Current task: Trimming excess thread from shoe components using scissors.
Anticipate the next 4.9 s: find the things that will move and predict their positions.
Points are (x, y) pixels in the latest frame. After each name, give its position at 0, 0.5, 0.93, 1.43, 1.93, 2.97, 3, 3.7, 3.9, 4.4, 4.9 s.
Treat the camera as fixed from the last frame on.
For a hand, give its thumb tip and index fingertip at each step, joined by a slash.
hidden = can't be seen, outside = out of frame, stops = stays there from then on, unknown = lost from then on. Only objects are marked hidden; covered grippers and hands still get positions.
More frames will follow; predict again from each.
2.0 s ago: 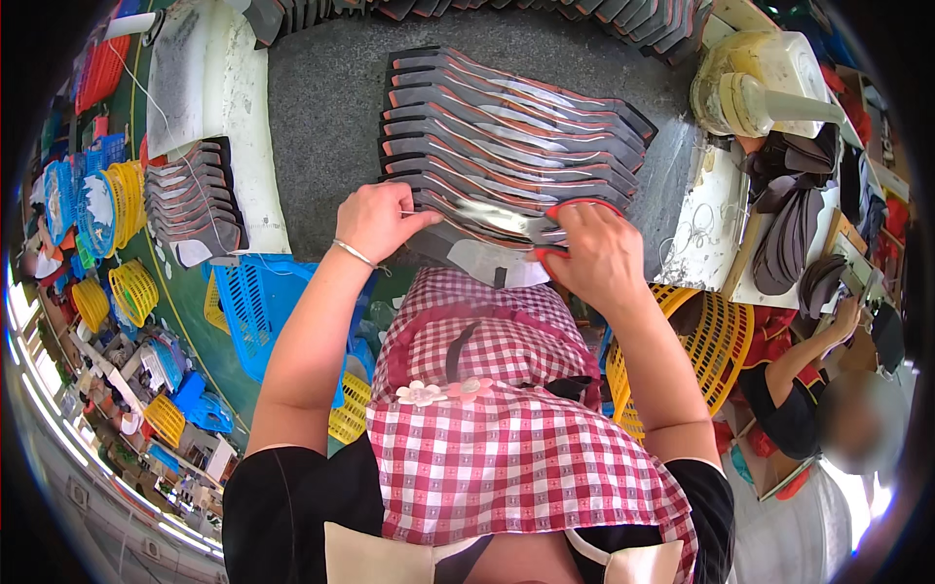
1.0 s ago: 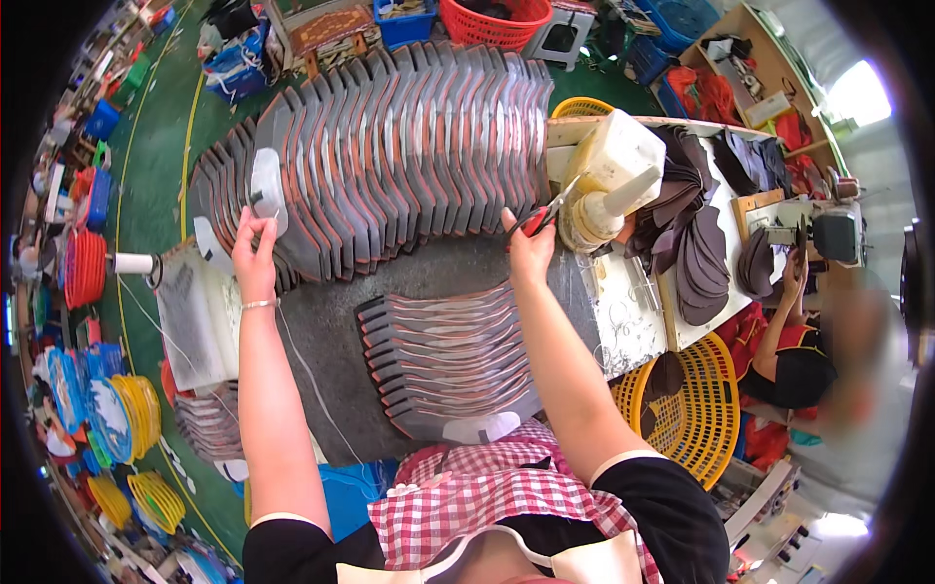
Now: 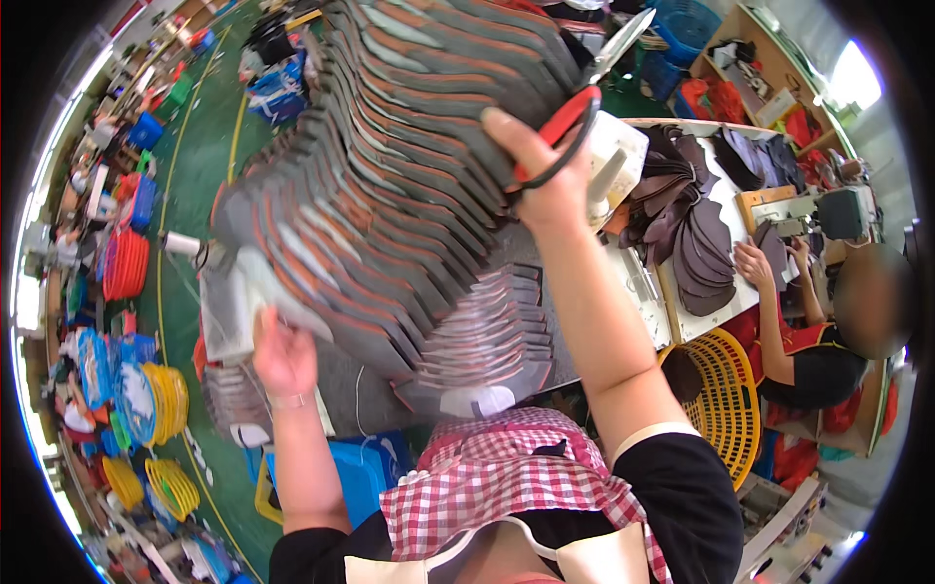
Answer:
red-handled scissors: (584, 91) (531, 212) (569, 267) (467, 227) (468, 207) (438, 245) (438, 245) (432, 206) (450, 215) (467, 231) (435, 254)
long fanned stack of grey shoe pieces: (402, 182) (486, 336) (469, 332) stops
long white thread: (359, 397) (444, 488) (425, 468) (425, 255) (436, 248) (396, 268) (395, 268) (423, 243) (434, 253) (421, 265) (396, 273)
left hand: (267, 323)/(275, 312) (532, 446)/(535, 448) (374, 484)/(382, 480) (402, 265)/(404, 262) (419, 260)/(419, 261) (390, 271)/(382, 273) (389, 271)/(382, 274) (418, 252)/(421, 252) (418, 260)/(418, 261) (396, 273)/(386, 277) (390, 275)/(383, 277)
right hand: (490, 124)/(506, 87) (506, 245)/(521, 233) (555, 279)/(569, 267) (453, 258)/(456, 250) (457, 235)/(464, 222) (450, 247)/(449, 228) (451, 250)/(453, 231) (424, 243)/(433, 236) (449, 236)/(458, 226) (472, 244)/(474, 226) (452, 257)/(457, 241)

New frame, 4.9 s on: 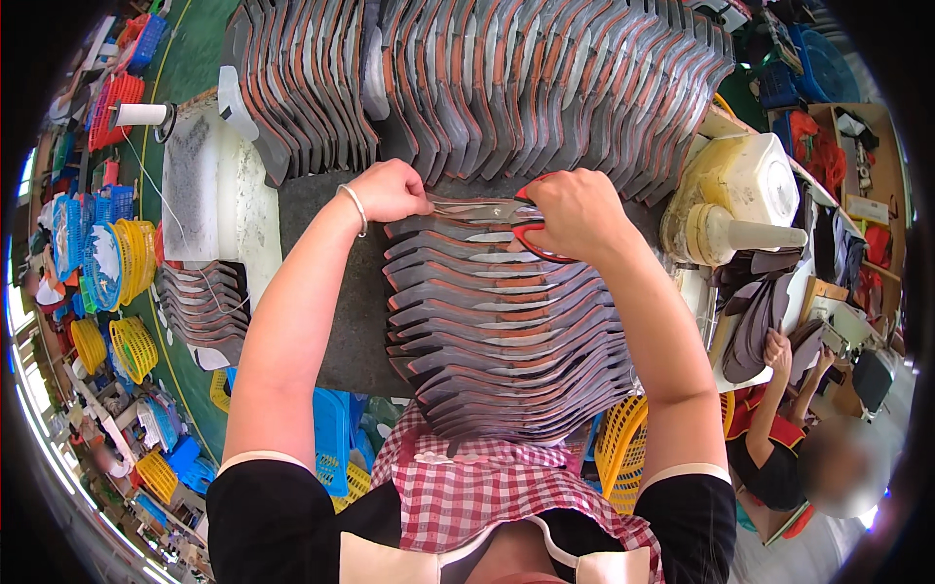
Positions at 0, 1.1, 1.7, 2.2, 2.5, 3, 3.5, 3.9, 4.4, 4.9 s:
red-handled scissors: (505, 213) (568, 183) (515, 222) (496, 215) (487, 212) (581, 185) (561, 202) (505, 228) (505, 207) (577, 212)
long white thread: (435, 209) (485, 232) (443, 219) (420, 212) (415, 209) (515, 238) (476, 235) (431, 234) (460, 239) (503, 263)
left hand: (426, 212)/(414, 208) (437, 237)/(430, 238) (421, 222)/(400, 218) (408, 216)/(402, 214) (403, 214)/(398, 213) (478, 251)/(475, 248) (431, 235)/(412, 236) (414, 237)/(399, 236) (446, 243)/(445, 243) (449, 276)/(440, 278)
right hand: (530, 230)/(544, 207) (564, 215)/(574, 196) (531, 239)/(545, 206) (515, 239)/(535, 217) (511, 232)/(529, 209) (562, 227)/(572, 204) (569, 228)/(574, 201) (525, 246)/(536, 215) (503, 245)/(514, 224) (573, 243)/(579, 219)

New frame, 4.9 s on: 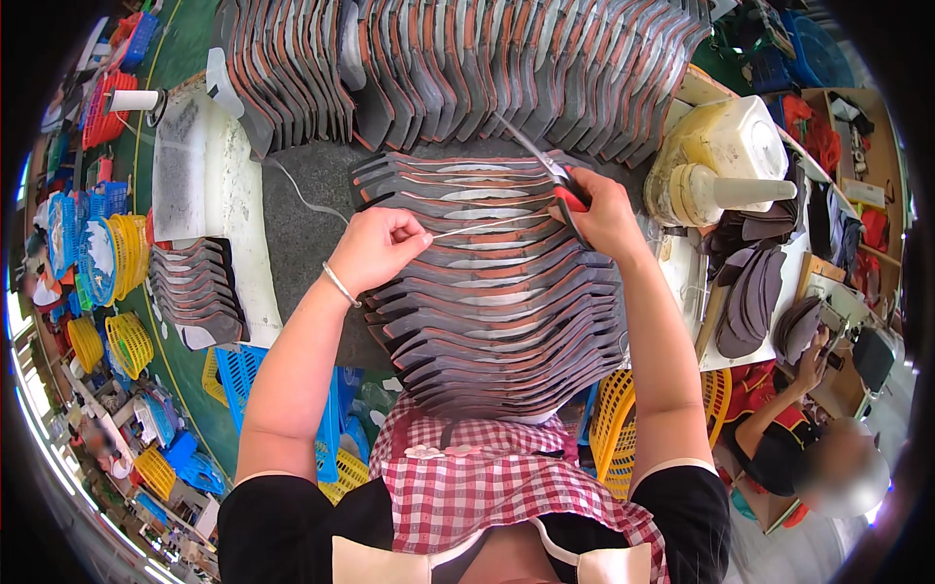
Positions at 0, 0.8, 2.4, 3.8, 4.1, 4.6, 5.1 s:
red-handled scissors: (557, 174) (480, 212) (635, 422) (581, 354) (630, 151) (560, 186) (527, 201)
long white thread: (482, 225) (402, 216) (284, 390) (475, 404) (506, 233) (479, 240) (444, 230)
left hand: (427, 239)/(418, 242) (391, 217)/(381, 215) (378, 499)/(374, 500) (228, 434)/(216, 405) (442, 266)/(460, 236) (414, 251)/(406, 253) (419, 233)/(387, 228)
right hand: (553, 205)/(560, 182) (496, 234)/(509, 199) (628, 434)/(637, 421) (570, 376)/(578, 342) (566, 225)/(584, 207) (556, 209)/(567, 190) (539, 225)/(549, 191)

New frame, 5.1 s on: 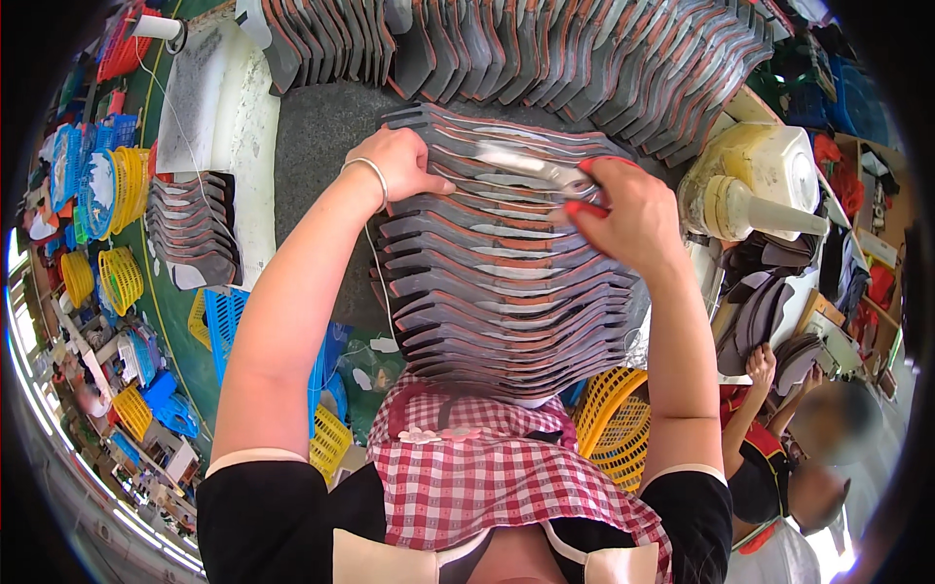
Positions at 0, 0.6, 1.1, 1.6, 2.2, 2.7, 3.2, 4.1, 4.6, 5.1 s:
red-handled scissors: (567, 178) (532, 169) (615, 190) (585, 176) (511, 205) (614, 200) (592, 201) (549, 235) (597, 222) (580, 212)
long white thread: (470, 193) (434, 162) (507, 222) (490, 210) (425, 197) (535, 237) (500, 236) (480, 244) (511, 263) (491, 244)
left hand: (444, 191)/(411, 181) (430, 178)/(427, 177) (434, 225)/(426, 229) (443, 202)/(419, 200) (412, 197)/(408, 197) (491, 244)/(483, 243) (439, 229)/(416, 232) (458, 248)/(453, 244) (447, 273)/(438, 276) (433, 237)/(409, 237)
right hand: (574, 205)/(590, 173) (539, 209)/(565, 184) (597, 221)/(607, 201) (595, 207)/(610, 181) (534, 226)/(556, 206) (584, 235)/(593, 214) (593, 224)/(609, 204) (518, 258)/(540, 242) (594, 246)/(610, 223) (591, 243)/(603, 214)

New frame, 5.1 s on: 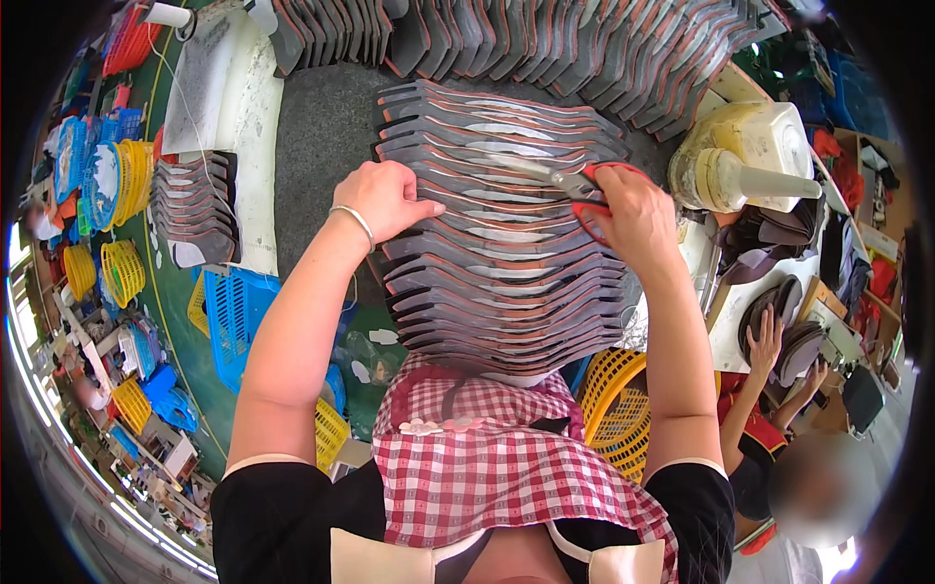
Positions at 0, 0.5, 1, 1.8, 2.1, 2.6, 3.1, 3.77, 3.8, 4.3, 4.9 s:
red-handled scissors: (570, 182) (499, 208) (603, 210) (524, 230) (491, 223) (585, 233) (581, 221) (539, 237) (548, 244) (574, 258) (551, 252)
long white thread: (482, 215) (412, 202) (510, 246) (443, 229) (416, 215) (512, 268) (490, 249) (466, 249) (493, 270) (494, 287) (463, 256)
left hand: (426, 210)/(403, 211) (404, 206)/(399, 207) (455, 255)/(447, 255) (417, 228)/(396, 223) (402, 218)/(397, 216) (467, 278)/(459, 276) (439, 243)/(411, 243) (441, 257)/(438, 255) (465, 272)/(462, 269) (444, 302)/(436, 299) (436, 253)/(412, 254)
right hand: (582, 213)/(592, 183) (522, 232)/(538, 204) (587, 237)/(600, 216) (538, 249)/(554, 216) (521, 243)/(538, 215) (574, 256)/(589, 234) (594, 249)/(602, 219) (522, 268)/(536, 244) (516, 276)/(530, 253) (590, 274)/(595, 253) (564, 280)/(579, 245)

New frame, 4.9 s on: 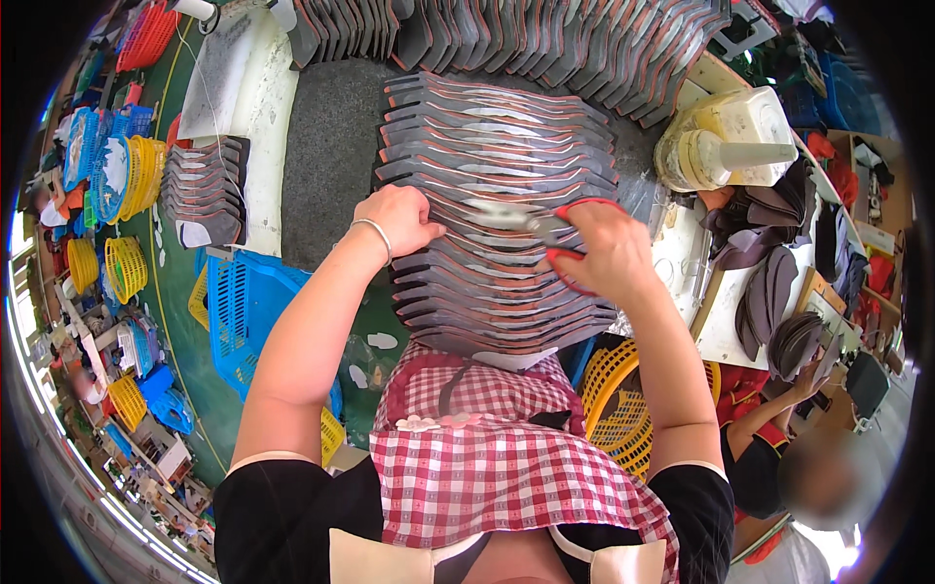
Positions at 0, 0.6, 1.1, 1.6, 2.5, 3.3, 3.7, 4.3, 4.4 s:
red-handled scissors: (544, 226) (510, 225) (589, 243) (566, 230) (513, 238) (686, 408) (586, 332) (575, 271) (646, 224)
long white thread: (460, 237) (432, 219) (519, 271) (489, 256) (468, 272) (365, 242) (291, 409) (443, 365) (463, 375)
left hand: (434, 232)/(412, 233) (425, 232)/(422, 232) (467, 284)/(458, 280) (444, 246)/(418, 246) (444, 282)/(439, 282) (225, 170)/(213, 168) (359, 457)/(349, 447) (300, 490)/(288, 481) (279, 480)/(267, 470)
right hand: (557, 254)/(569, 219) (528, 262)/(547, 241) (579, 263)/(597, 240) (586, 248)/(592, 230) (482, 288)/(499, 265) (675, 427)/(690, 421) (571, 363)/(581, 331) (530, 286)/(538, 269) (602, 249)/(618, 233)

